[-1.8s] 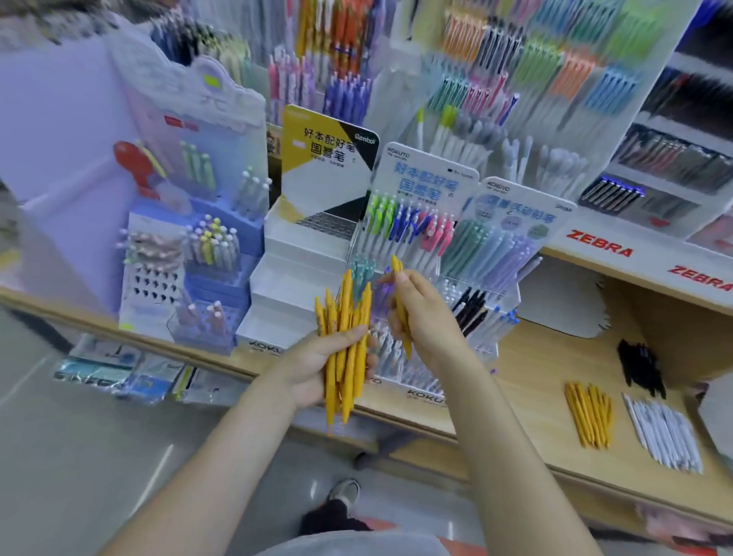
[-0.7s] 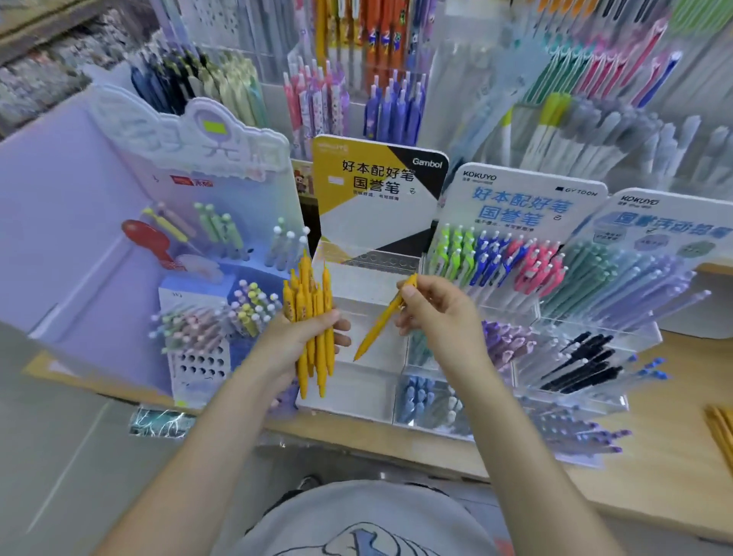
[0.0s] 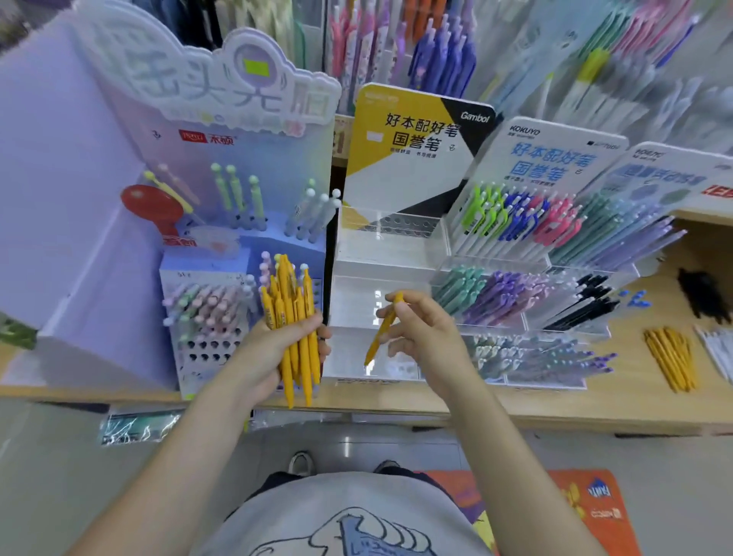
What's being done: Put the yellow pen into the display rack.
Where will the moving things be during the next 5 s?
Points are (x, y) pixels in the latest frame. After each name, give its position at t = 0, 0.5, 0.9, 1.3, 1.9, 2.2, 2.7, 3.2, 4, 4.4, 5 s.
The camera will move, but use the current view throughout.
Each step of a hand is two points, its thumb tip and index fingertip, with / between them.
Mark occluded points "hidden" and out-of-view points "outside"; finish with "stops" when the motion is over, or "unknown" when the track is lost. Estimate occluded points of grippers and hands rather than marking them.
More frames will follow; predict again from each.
bunch of yellow pens: (292, 329) (264, 336) (258, 345) (263, 347) (270, 345) (275, 341) (307, 333) (291, 337) (297, 340) (313, 344) (293, 338)
yellow pen: (384, 328) (353, 332) (347, 332) (336, 335) stops
yellow pen: hidden hidden hidden hidden hidden hidden (359, 317) (367, 326) (343, 334) stops
yellow pen: hidden hidden hidden hidden hidden hidden hidden hidden hidden (332, 352) (373, 333)
left hand: (321, 319)/(324, 317) (292, 321)/(296, 321) (284, 331)/(291, 328) (289, 337)/(296, 334) (295, 340)/(304, 327) (300, 334)/(310, 325) (335, 326)/(337, 330) (317, 330)/(321, 327) (321, 330)/(327, 329) (342, 339)/(344, 335) (318, 327)/(320, 334)
right hand: (398, 304)/(387, 301) (369, 316)/(358, 316) (358, 328)/(347, 326) (349, 326)/(345, 323) (339, 319)/(339, 316) (336, 325)/(343, 314) (375, 293)/(373, 300) (382, 318)/(376, 313) (354, 326)/(350, 324) (348, 310)/(345, 323) (395, 324)/(383, 320)

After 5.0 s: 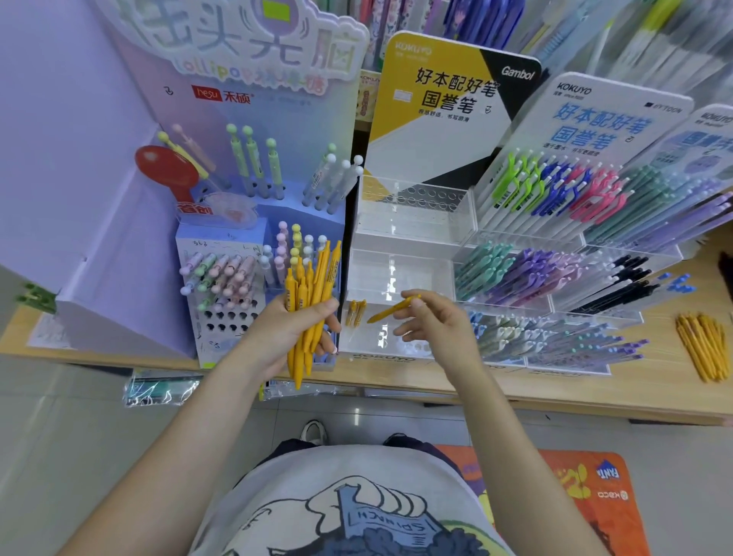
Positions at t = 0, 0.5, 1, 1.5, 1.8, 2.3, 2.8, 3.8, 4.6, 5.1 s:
bunch of yellow pens: (310, 312) (312, 308) (320, 309) (315, 311) (313, 312) (330, 313) (330, 307) (329, 315) (331, 312) (342, 313)
yellow pen: (392, 310) (387, 305) (387, 307) (378, 306) (372, 313) (370, 313) (370, 313) hidden hidden hidden
yellow pen: hidden hidden hidden hidden hidden hidden (431, 293) (381, 312) stops
yellow pen: hidden hidden hidden hidden hidden hidden hidden hidden (438, 298) (407, 311)
left hand: (336, 301)/(337, 308) (338, 297)/(338, 304) (345, 297)/(351, 303) (341, 300)/(346, 307) (338, 301)/(344, 306) (356, 312)/(358, 309) (356, 289)/(363, 296) (356, 294)/(359, 301) (375, 294)/(356, 308) (363, 294)/(372, 292)
right hand: (415, 301)/(402, 297) (407, 299)/(395, 294) (401, 300)/(392, 297) (390, 297)/(382, 295) (377, 310)/(374, 305) (389, 281)/(380, 284) (453, 278)/(442, 281) (392, 305)/(392, 298) (465, 272)/(455, 282) (421, 304)/(417, 301)

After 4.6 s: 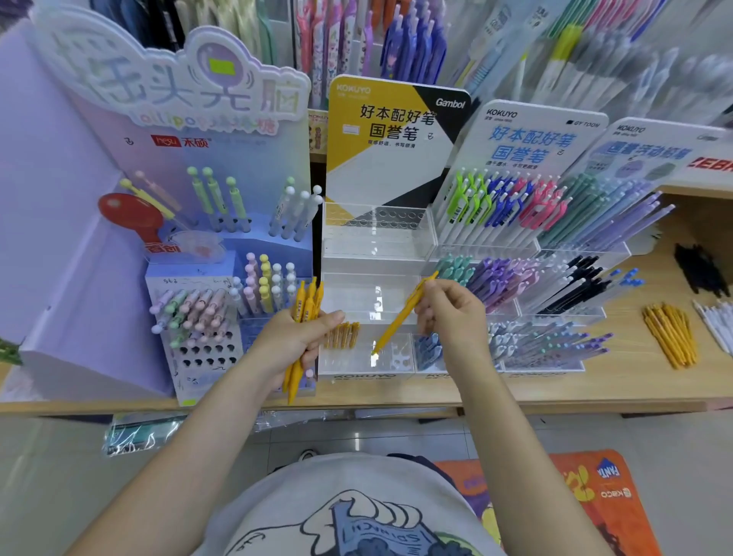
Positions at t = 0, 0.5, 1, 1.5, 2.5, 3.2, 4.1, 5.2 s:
bunch of yellow pens: (302, 336) (313, 336) (303, 337) (308, 335) (333, 342) (325, 335) (352, 341) (341, 329)
yellow pen: (404, 313) (380, 327) (378, 322) (365, 332) hidden hidden hidden hidden
yellow pen: hidden hidden hidden hidden (371, 334) (385, 328) hidden hidden
yellow pen: hidden hidden hidden hidden hidden hidden (412, 318) (390, 327)
left hand: (343, 314)/(326, 330) (332, 315)/(342, 313) (329, 313)/(337, 318) (328, 319)/(339, 312) (361, 322)/(369, 326) (344, 318)/(354, 313) (372, 326)/(383, 331) (354, 317)/(358, 315)
right hand: (427, 285)/(419, 296) (392, 320)/(388, 318) (390, 315)/(386, 314) (376, 318)/(375, 311) (406, 297)/(396, 302) (401, 315)/(394, 313) (443, 288)/(429, 297) (397, 317)/(392, 317)

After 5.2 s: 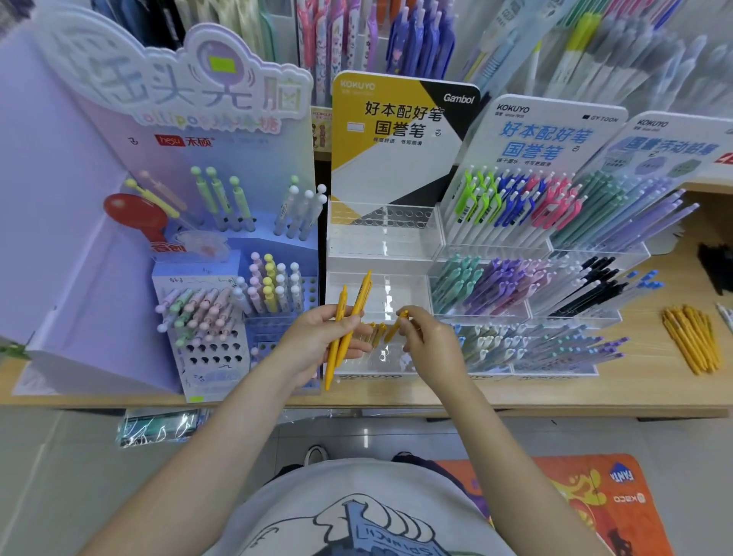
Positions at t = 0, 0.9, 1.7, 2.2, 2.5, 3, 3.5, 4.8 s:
yellow pen: hidden (420, 326) (396, 336) hidden hidden hidden hidden hidden
yellow pen: hidden (352, 331) (347, 337) (416, 323) (433, 337) (417, 333) (404, 335) hidden
left hand: (358, 319)/(363, 316) (372, 316)/(380, 317) (363, 327)/(362, 318) (419, 335)/(416, 321) (388, 362)/(406, 317) (392, 361)/(401, 316) (395, 345)/(394, 306) (696, 337)/(669, 337)
right hand: (403, 319)/(398, 318) (448, 300)/(440, 304) (405, 322)/(406, 318) (434, 309)/(430, 310) (444, 322)/(443, 323) (427, 323)/(426, 321) (412, 325)/(414, 326) (729, 340)/outside

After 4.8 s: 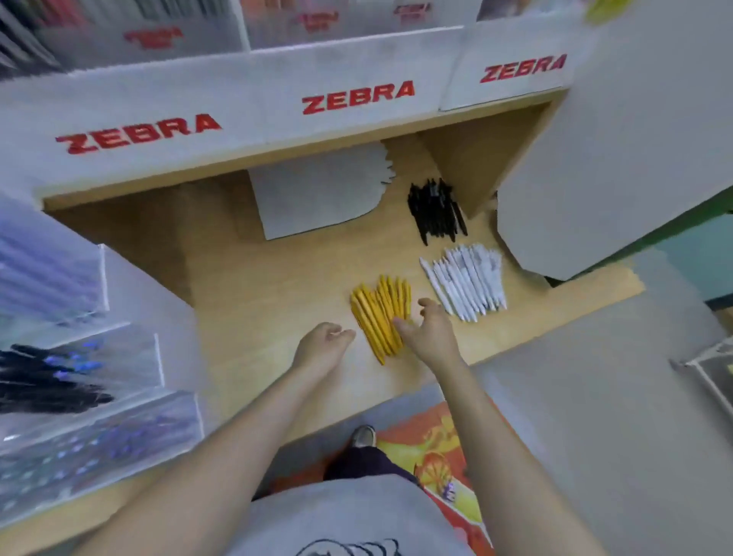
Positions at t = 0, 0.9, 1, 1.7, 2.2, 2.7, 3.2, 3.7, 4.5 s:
bunch of yellow pens: (381, 315) (368, 317) (366, 317) (367, 306) (353, 315) (197, 464) outside outside outside
left hand: (352, 330)/(342, 332) (365, 315)/(362, 306) (363, 314)/(361, 305) (348, 301)/(351, 299) (352, 303)/(354, 298) (212, 463)/(227, 419) outside outside outside
right hand: (393, 318)/(420, 302) (367, 309)/(374, 315) (363, 309)/(372, 312) (380, 296)/(382, 302) (356, 303)/(348, 307) (205, 437)/(212, 462) outside outside outside

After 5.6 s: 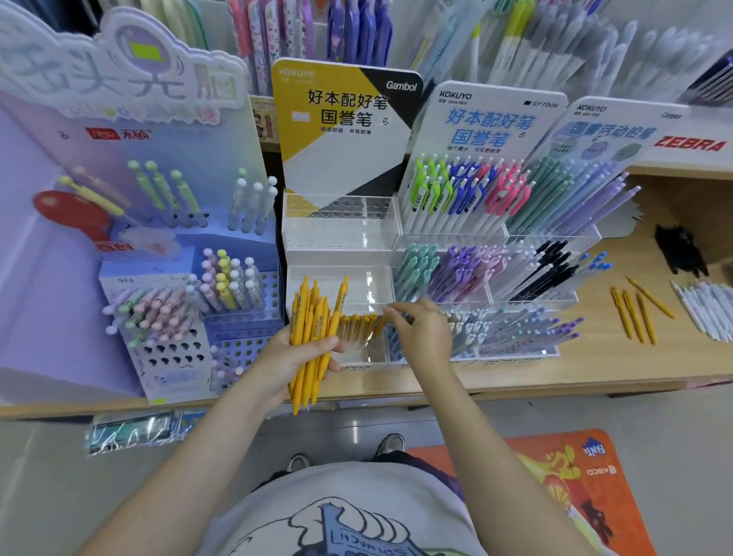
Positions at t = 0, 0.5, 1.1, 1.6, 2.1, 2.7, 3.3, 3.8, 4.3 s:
bunch of yellow pens: (313, 343) (320, 340) (241, 357) (210, 373) (217, 375) (244, 375) (227, 375) (225, 377) (238, 383)
yellow pen: hidden hidden (334, 321) (303, 331) (293, 340) hidden hidden hidden hidden
yellow pen: hidden hidden hidden hidden hidden (261, 377) (319, 342) (294, 352) (292, 341)
left hand: (337, 340)/(334, 329) (341, 342)/(341, 337) (262, 342)/(268, 346) (227, 359)/(241, 353) (235, 370)/(246, 357) (265, 369)/(274, 357) (250, 361)/(260, 361) (247, 362)/(260, 358) (257, 374)/(271, 363)
right hand: (388, 307)/(389, 305) (377, 296)/(373, 302) (362, 291)/(356, 288) (318, 319)/(313, 313) (300, 335)/(295, 328) (260, 340)/(265, 354) (332, 334)/(332, 342) (298, 345)/(292, 344) (288, 346)/(296, 351)

